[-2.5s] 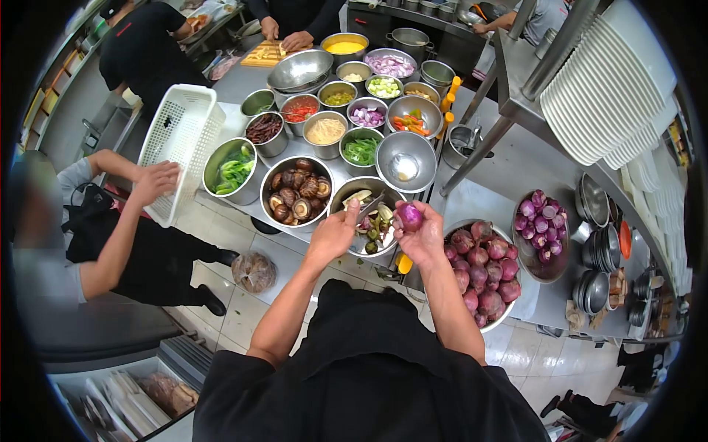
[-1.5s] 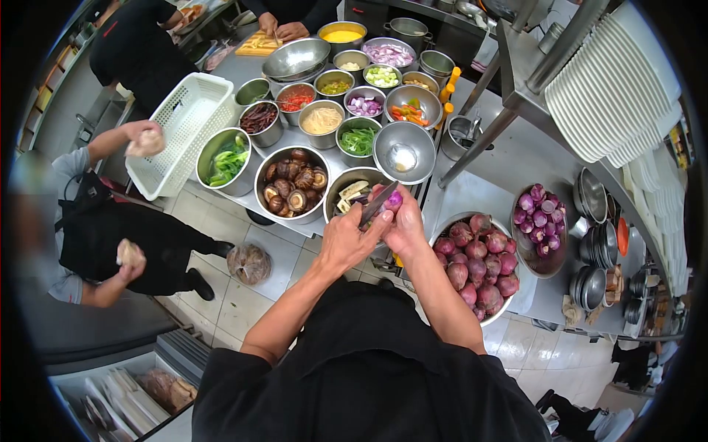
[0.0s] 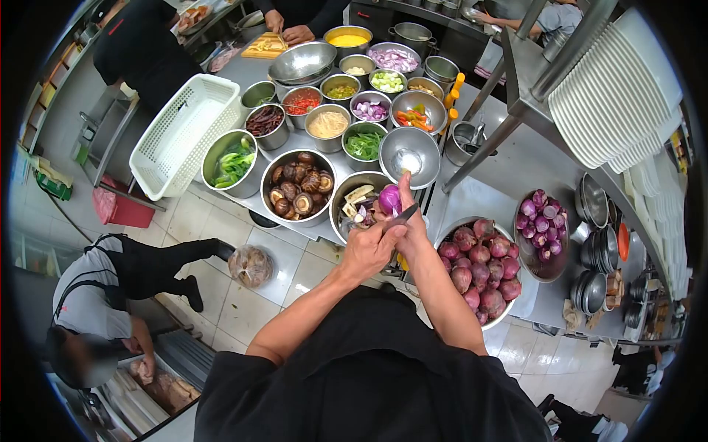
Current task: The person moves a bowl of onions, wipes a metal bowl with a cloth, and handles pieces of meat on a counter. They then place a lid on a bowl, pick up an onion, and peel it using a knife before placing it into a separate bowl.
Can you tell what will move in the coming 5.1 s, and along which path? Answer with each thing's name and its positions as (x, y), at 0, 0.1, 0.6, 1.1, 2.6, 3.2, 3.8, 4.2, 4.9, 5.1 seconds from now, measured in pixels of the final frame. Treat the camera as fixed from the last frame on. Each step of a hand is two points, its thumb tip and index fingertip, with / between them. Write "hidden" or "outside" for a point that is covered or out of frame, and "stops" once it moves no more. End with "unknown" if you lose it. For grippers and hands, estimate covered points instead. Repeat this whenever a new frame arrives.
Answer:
small kitchen knife: (399, 219) (400, 225) (369, 195) (369, 191) (397, 211) (368, 198) (381, 194) (359, 195) stops
red onion: (389, 199) (391, 196) (406, 191) (409, 203) (397, 201) (406, 201) (395, 200) (408, 201) stops
left hand: (401, 227)/(393, 227) (402, 234)/(392, 234) (368, 208)/(348, 213) (373, 214)/(360, 210) (401, 222)/(390, 221) (368, 208)/(352, 219) (392, 212)/(387, 211) (364, 210)/(351, 208) stops
right hand: (410, 171)/(389, 193) (413, 168)/(391, 187) (426, 167)/(403, 176) (418, 176)/(399, 190) (429, 176)/(395, 194) (421, 181)/(405, 186) (408, 187)/(401, 185) (425, 183)/(416, 185) (418, 186)/(407, 191) (414, 187)/(405, 192)

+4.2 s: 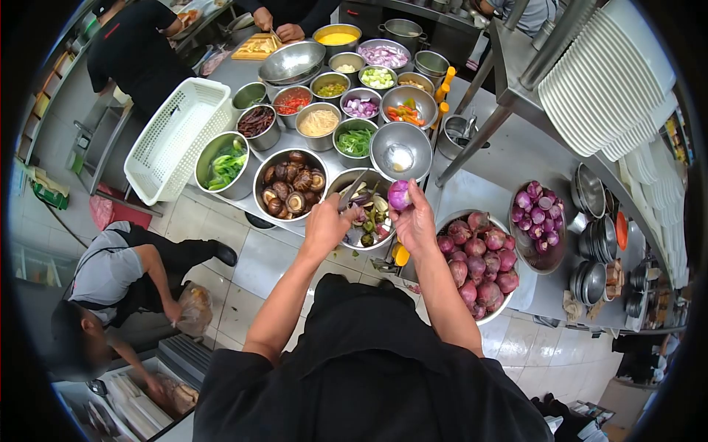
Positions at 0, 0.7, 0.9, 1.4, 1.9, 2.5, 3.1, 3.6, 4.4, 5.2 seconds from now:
small kitchen knife: (351, 191) (351, 185) (352, 191) (370, 187) (351, 184) (349, 187) (357, 192) (372, 206) (375, 209) (394, 215)
red onion: (399, 196) (400, 198) (398, 201) (387, 203) (385, 211) (399, 205) (401, 201) (400, 209) (386, 217) (386, 201)
left hand: (356, 207)/(343, 205) (355, 212)/(340, 210) (353, 209)/(344, 207) (379, 207)/(373, 203) (359, 197)/(356, 197) (349, 207)/(339, 204) (363, 203)/(355, 210) (383, 222)/(371, 225) (387, 229)/(360, 229) (392, 222)/(377, 222)
right hand: (416, 177)/(407, 180) (409, 180)/(398, 186) (405, 182)/(397, 187) (390, 187)/(386, 187) (392, 192)/(387, 194) (407, 188)/(391, 189) (418, 179)/(392, 189) (411, 180)/(391, 193) (389, 188)/(378, 200) (399, 175)/(384, 189)

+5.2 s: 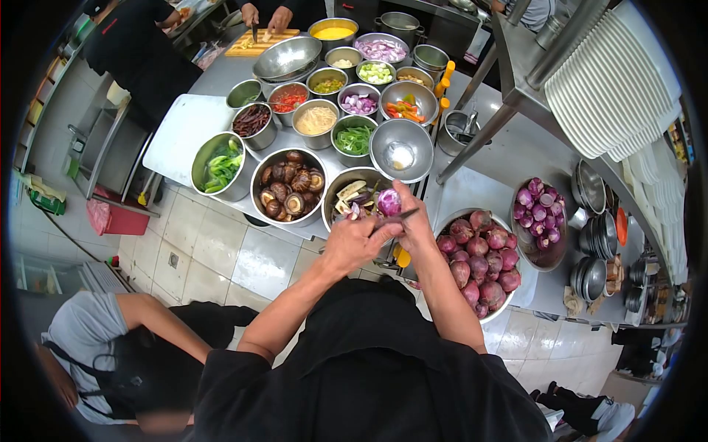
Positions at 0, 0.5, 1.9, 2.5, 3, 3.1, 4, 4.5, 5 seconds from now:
small kitchen knife: (396, 218) (359, 197) (394, 202) (391, 199) (369, 192) (363, 189) (375, 202) (366, 193) (348, 195)
red onion: (388, 202) (416, 200) (403, 211) (405, 209) (411, 199) (414, 199) (390, 203) (384, 200) (387, 205)
left hand: (395, 225)/(379, 225) (357, 216)/(338, 215) (399, 212)/(388, 237) (399, 209)/(390, 230) (380, 204)/(374, 217) (370, 201)/(357, 213) (387, 215)/(369, 233) (371, 205)/(361, 229) (351, 206)/(351, 227)
right hand: (401, 176)/(385, 190) (420, 179)/(406, 188) (415, 185)/(395, 190) (430, 188)/(400, 195) (444, 183)/(411, 189) (443, 183)/(411, 189) (406, 180)/(378, 188) (414, 183)/(382, 184) (418, 188)/(390, 192)

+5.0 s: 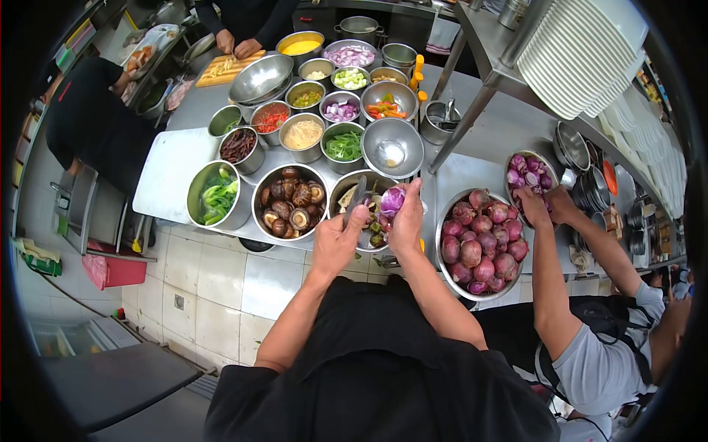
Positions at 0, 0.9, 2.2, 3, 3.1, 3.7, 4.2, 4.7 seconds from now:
small kitchen knife: (356, 198) (382, 211) (363, 206) (361, 216) (361, 214) (351, 219) stops
red onion: (393, 201) (393, 214) (530, 204) hidden hidden hidden hidden hidden
left hand: (363, 207)/(363, 229) (393, 222)/(380, 242) (380, 205)/(364, 218) (377, 215)/(368, 226) (375, 215)/(367, 226) (367, 217)/(359, 231) (368, 218)/(360, 239) (369, 212)/(362, 224)
right hand: (420, 179)/(393, 188) (415, 192)/(386, 200) (530, 206)/(535, 198) (551, 196)/(560, 185) (549, 199)/(560, 189) (549, 185)/(560, 181) (546, 181)/(546, 173) (552, 197)/(553, 182)

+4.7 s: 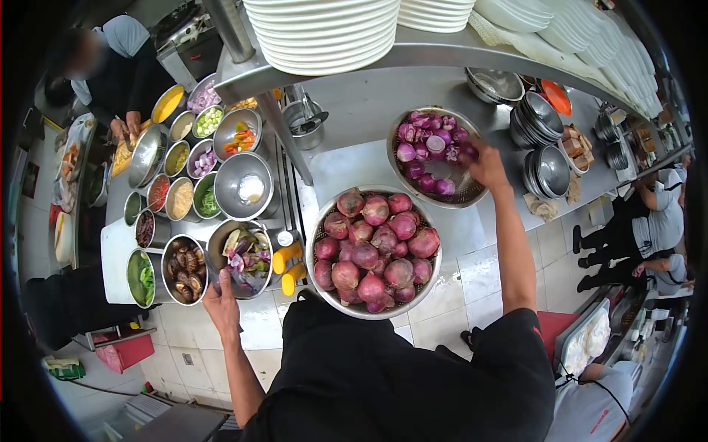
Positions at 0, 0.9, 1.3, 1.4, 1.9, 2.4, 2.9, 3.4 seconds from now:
small kitchen knife: (215, 275) (210, 274) (219, 260) (219, 262) (218, 273) stops
left hand: (224, 269)/(231, 277) (220, 266)/(227, 272) (239, 261)/(228, 265) (239, 262)/(230, 267) (234, 270)/(231, 272) stops
right hand: (466, 156)/(462, 137) (450, 170)/(446, 150) (428, 183)/(408, 162) (429, 184)/(408, 165) (422, 185)/(412, 167) (424, 181)/(413, 166) (434, 140)/(435, 118) (432, 140)/(442, 141)

